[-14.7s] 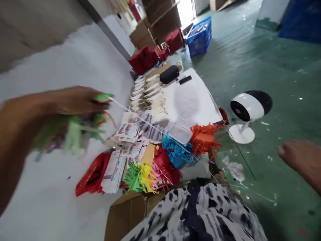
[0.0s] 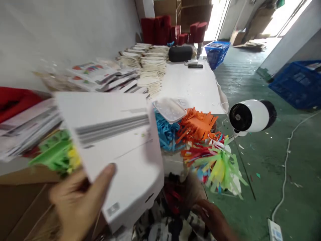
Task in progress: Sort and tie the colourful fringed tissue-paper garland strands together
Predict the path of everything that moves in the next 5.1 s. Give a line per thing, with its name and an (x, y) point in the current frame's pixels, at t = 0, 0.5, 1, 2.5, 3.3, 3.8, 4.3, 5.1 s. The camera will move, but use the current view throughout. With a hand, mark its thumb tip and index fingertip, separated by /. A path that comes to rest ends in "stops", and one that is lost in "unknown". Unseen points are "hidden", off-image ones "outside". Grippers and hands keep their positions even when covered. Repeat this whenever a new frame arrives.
stack of white printed packaging sleeves: hidden outside outside (159, 215) (160, 214) (160, 216) (157, 218) outside
right hand: (196, 206)/(194, 199) (198, 236)/(192, 204) (189, 217)/(188, 190) (183, 173)/(177, 162) (180, 160)/(177, 158) (176, 171)/(174, 158) (175, 173)/(174, 165) (151, 199)/(158, 195)

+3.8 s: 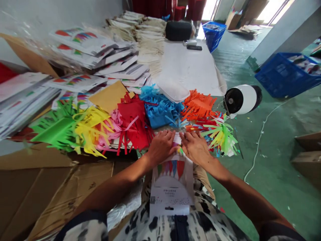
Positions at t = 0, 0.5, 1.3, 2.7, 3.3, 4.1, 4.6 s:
stack of white printed packaging sleeves: (172, 175) (170, 176) (156, 190) (146, 136) (152, 137) (155, 132) (149, 137)
left hand: (179, 147)/(175, 132) (154, 168)/(153, 165) (149, 182)/(160, 176) (99, 162)/(98, 160) (99, 161)/(105, 150) (111, 155)/(113, 143) (76, 153)/(102, 154)
right hand: (182, 143)/(180, 133) (182, 144)/(180, 138) (169, 159)/(173, 156) (183, 126)/(185, 132) (186, 130)/(189, 131) (184, 129)/(189, 130) (182, 127)/(186, 129)

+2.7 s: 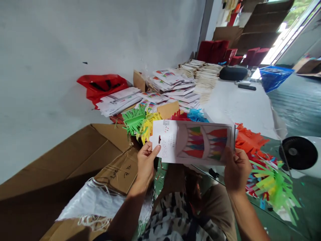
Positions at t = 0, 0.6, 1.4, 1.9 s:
stack of white printed packaging sleeves: (193, 143) (197, 145) (200, 143) (196, 144)
left hand: (160, 146)/(157, 145) (164, 144)/(164, 140) (169, 145)/(168, 138) (158, 134)/(162, 142)

